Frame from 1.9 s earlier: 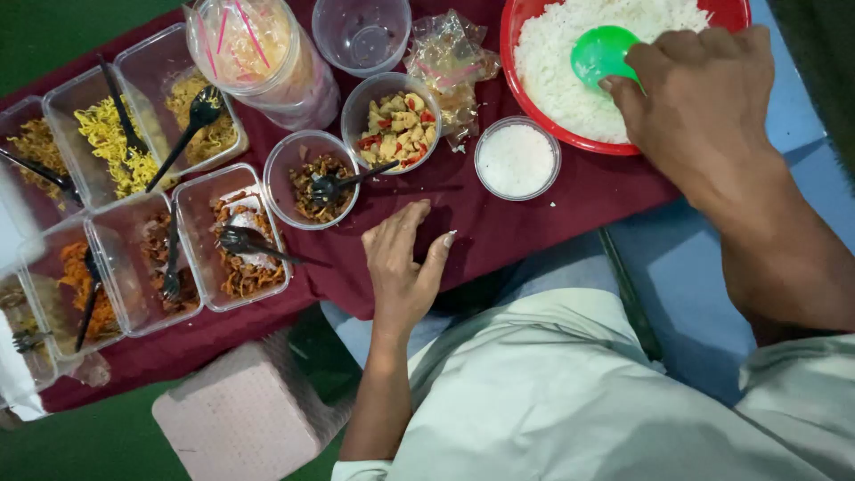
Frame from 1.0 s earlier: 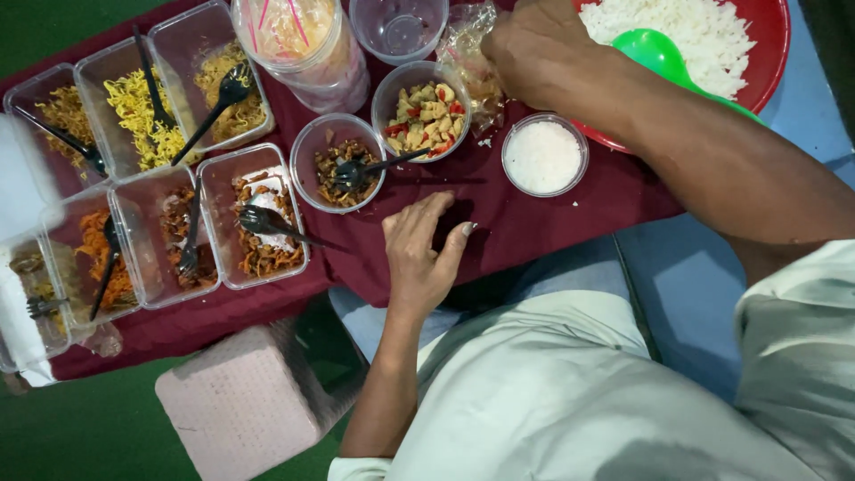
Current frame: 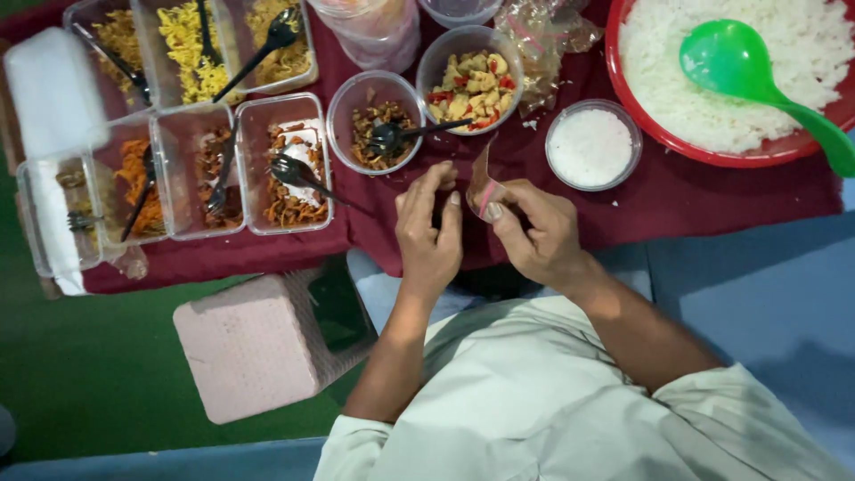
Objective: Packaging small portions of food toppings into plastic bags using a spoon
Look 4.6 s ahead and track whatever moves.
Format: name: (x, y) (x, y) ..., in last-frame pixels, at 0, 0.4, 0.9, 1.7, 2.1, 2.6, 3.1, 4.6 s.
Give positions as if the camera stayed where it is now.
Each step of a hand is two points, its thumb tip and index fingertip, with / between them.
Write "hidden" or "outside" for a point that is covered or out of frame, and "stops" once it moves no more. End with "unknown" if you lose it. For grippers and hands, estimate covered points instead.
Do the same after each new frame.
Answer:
small clear zip bag with red seal: (482, 184) (466, 214) (470, 202) (471, 198) (476, 199) (482, 205) (495, 198) (474, 206)
left hand: (454, 195)/(447, 163) (449, 213)/(446, 165) (457, 202)/(460, 196) (468, 206)/(469, 201) (467, 206)/(467, 202) (463, 208)/(466, 203) (525, 225)/(487, 165) (522, 205)/(498, 166)
right hand: (492, 204)/(485, 201) (483, 217)/(484, 226) (488, 210)/(482, 200) (485, 201)/(478, 189) (492, 198)/(486, 190) (484, 206)/(489, 207) (493, 203)/(505, 206) (486, 197)/(489, 195)

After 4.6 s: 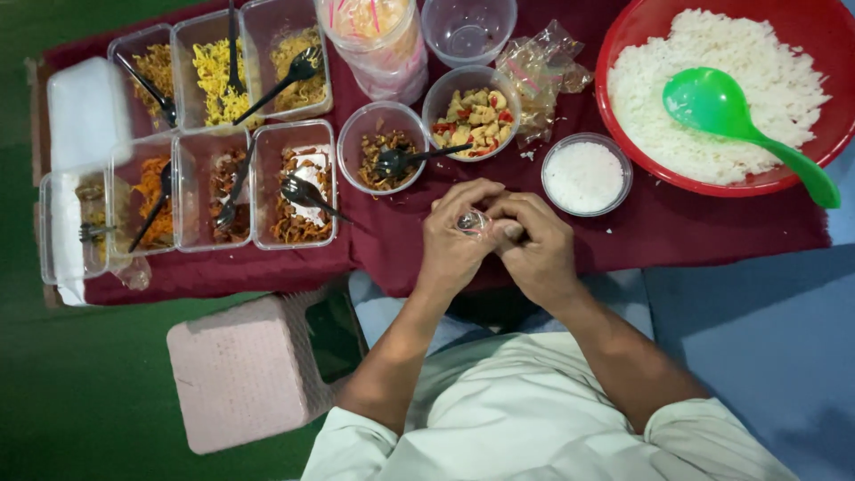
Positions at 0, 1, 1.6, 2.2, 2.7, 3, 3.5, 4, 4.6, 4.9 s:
small clear zip bag with red seal: (473, 224) (457, 220) (462, 219) (418, 229) (428, 235) (429, 236) (426, 237) (411, 231) (420, 231) (425, 235)
black plastic spork: (415, 156) (415, 156) (411, 153) (410, 128) (408, 134) (396, 156) (407, 150) (430, 148) stops
left hand: (519, 225)/(497, 188) (489, 203)/(479, 209) (484, 204)/(478, 212) (443, 213)/(433, 222) (450, 222)/(439, 229) (450, 223)/(439, 231) (448, 220)/(437, 229) (434, 213)/(426, 219) (443, 216)/(432, 223) (448, 219)/(437, 227)
right hand: (485, 216)/(488, 215) (513, 217)/(510, 204) (440, 143)/(463, 127) (427, 148)/(436, 139) (413, 158)/(420, 147) (394, 171)/(389, 159) (402, 164)/(397, 157) (434, 144)/(433, 142) (434, 144)/(432, 147) (448, 131)/(443, 133)

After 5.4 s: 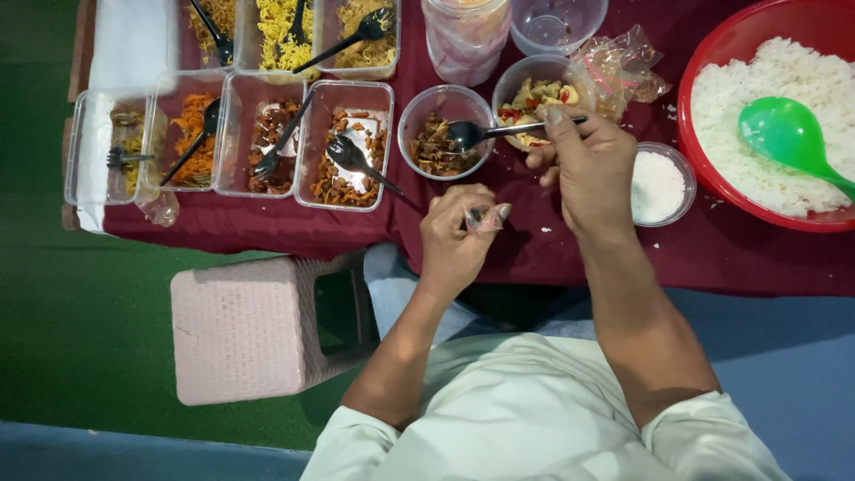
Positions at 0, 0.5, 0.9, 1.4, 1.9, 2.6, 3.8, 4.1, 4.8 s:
black plastic spork: (501, 131) (547, 160) (561, 199) (532, 226) (522, 233) (555, 209) (462, 145) (474, 153) (511, 137)
left hand: (508, 206)/(496, 214) (502, 208)/(491, 214) (497, 214)/(489, 213) (507, 207)/(491, 210) (509, 209)/(488, 214) (502, 208)/(487, 214) (493, 198)/(476, 205) stops
right hand: (550, 108)/(543, 110) (613, 135)/(599, 141) (626, 183)/(614, 185) (568, 243)/(565, 231) (551, 264)/(548, 255) (605, 238)/(595, 226) (484, 139)/(477, 135) (505, 137)/(499, 138) (552, 126)/(544, 130)

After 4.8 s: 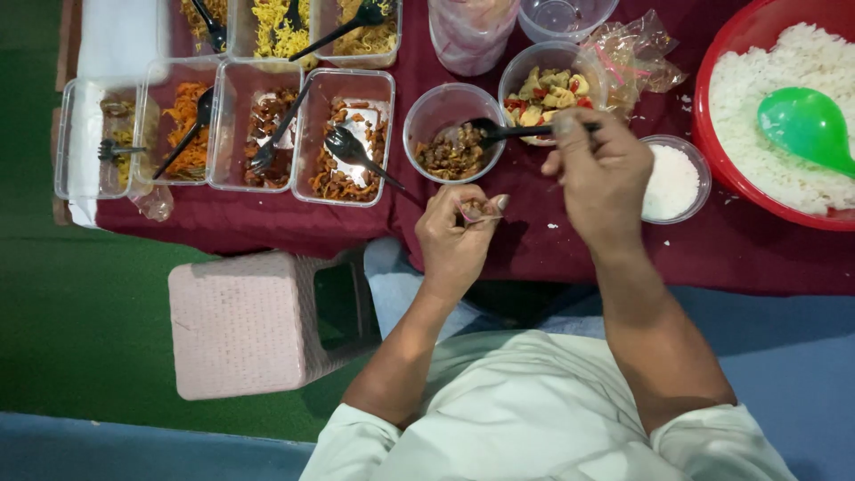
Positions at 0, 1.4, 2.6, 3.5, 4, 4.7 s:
black plastic spork: (518, 131) (542, 199) (522, 232) (537, 235) (512, 236) (535, 230)
left hand: (504, 197)/(485, 205) (492, 211)/(479, 208) (506, 205)/(485, 206) (504, 207)/(486, 204) (509, 209)/(485, 202) (501, 221)/(488, 205)
right hand: (562, 119)/(553, 123) (601, 189)/(592, 185) (559, 261)/(555, 249) (573, 267)/(569, 254) (548, 276)/(542, 265) (574, 264)/(567, 254)

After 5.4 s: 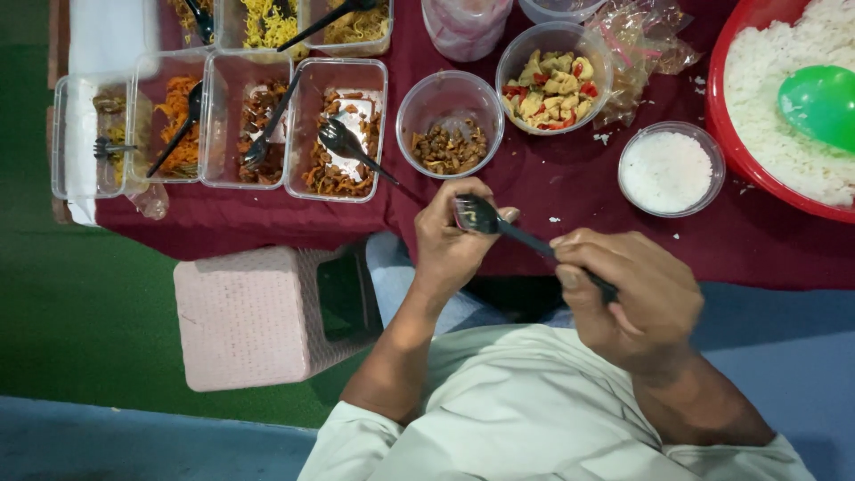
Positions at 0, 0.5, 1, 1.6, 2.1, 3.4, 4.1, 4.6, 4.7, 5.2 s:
black plastic spork: (522, 237) (531, 227) (548, 212) (513, 156) (475, 127) (509, 141) (547, 164) (536, 213) (527, 222) (523, 236)
right hand: (570, 261)/(563, 258) (578, 246)/(570, 240) (609, 214)/(602, 207) (552, 170)/(546, 159) (499, 128)/(494, 120) (557, 124)/(551, 119) (624, 146)/(611, 150) (593, 224)/(587, 219) (575, 243)/(571, 236) (568, 274)/(565, 260)

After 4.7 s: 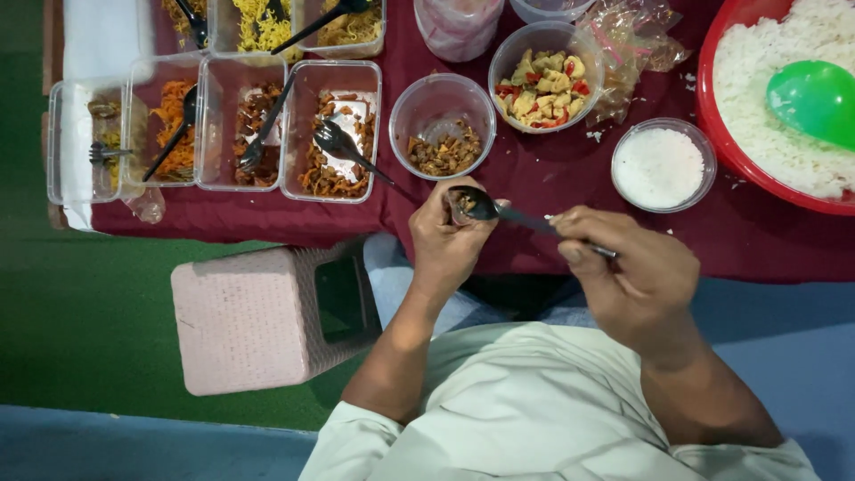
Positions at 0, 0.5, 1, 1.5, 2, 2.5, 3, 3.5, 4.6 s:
small clear zip bag with red seal: (461, 208) (468, 210) (467, 208) (469, 210) (472, 212) (475, 210) (475, 211) (491, 213) (547, 217)
black plastic spork: (521, 219) (518, 233) (536, 211) (552, 165) (470, 140) stops
left hand: (495, 209)/(481, 197) (506, 205)/(484, 198) (497, 208)/(479, 202) (506, 207)/(486, 200) (506, 208)/(486, 195) (500, 211)/(488, 195) (493, 212)/(488, 194) (516, 226)/(503, 194) (511, 200)/(520, 195)
right hand: (569, 239)/(565, 232) (563, 269)/(559, 256) (588, 231)/(580, 228) (616, 171)/(609, 168) (526, 167)/(536, 145) (471, 240)/(477, 225) (470, 228)/(473, 217) (502, 211)/(512, 209) (570, 211)/(566, 212)

